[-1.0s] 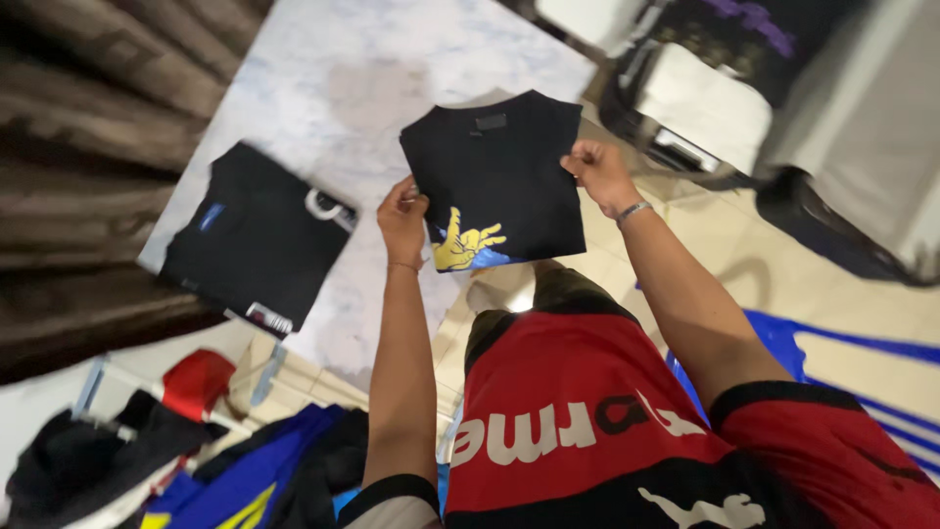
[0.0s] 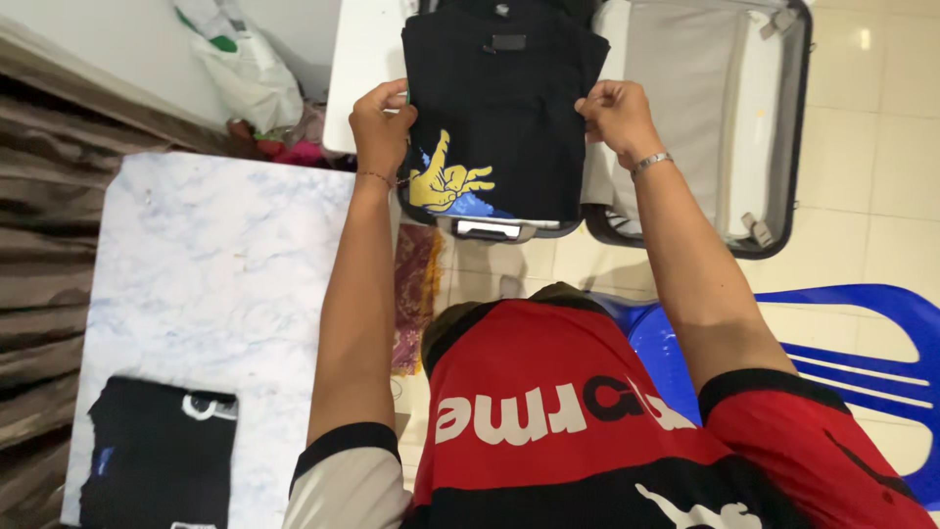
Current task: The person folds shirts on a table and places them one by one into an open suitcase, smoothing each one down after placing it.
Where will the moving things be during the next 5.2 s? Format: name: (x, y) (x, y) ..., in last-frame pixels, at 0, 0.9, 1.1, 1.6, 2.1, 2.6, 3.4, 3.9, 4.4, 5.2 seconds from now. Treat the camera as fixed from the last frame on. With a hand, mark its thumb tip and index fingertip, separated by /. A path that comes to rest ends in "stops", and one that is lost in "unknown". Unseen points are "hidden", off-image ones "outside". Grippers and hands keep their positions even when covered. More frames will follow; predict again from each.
black T-shirt with yellow hand graphic: (496, 121) (484, 36) (489, 38) (464, 38) stops
left hand: (410, 113)/(411, 85) outside outside (457, 19)/outside (445, 32)/outside outside outside outside outside outside
right hand: (578, 100)/(589, 105) (556, 18)/(566, 14) (558, 15)/(569, 10) (488, 4)/outside outside (462, 11)/outside (463, 22)/outside (463, 33)/outside (460, 35)/(496, 1) (457, 54)/(509, 26)

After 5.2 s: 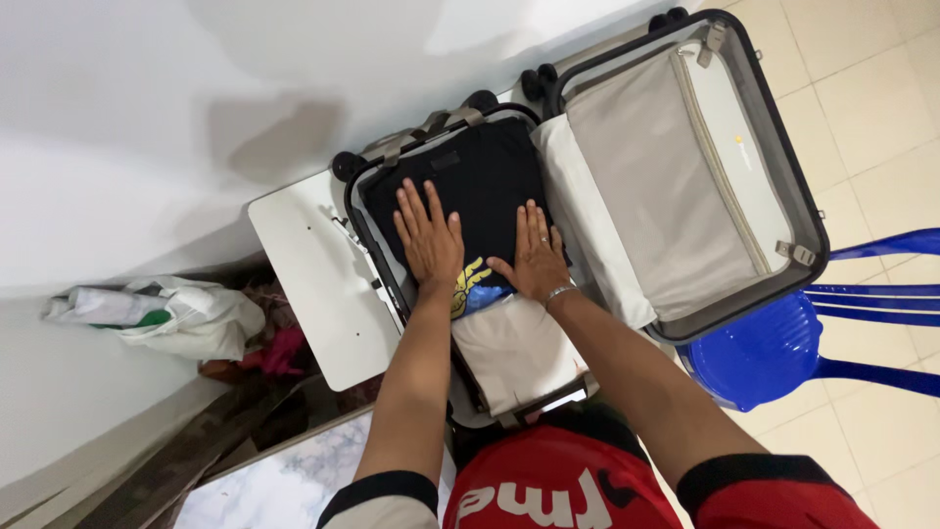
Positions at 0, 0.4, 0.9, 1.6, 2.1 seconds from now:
left hand: (455, 214)/(431, 180) (466, 258)/(428, 228) (473, 306)/(428, 285) (505, 339)/(470, 306) (503, 404)/(471, 378)
right hand: (488, 259)/(526, 206) (492, 266)/(527, 209) (520, 296)/(550, 252) (521, 327)/(544, 282) (549, 367)/(555, 325)

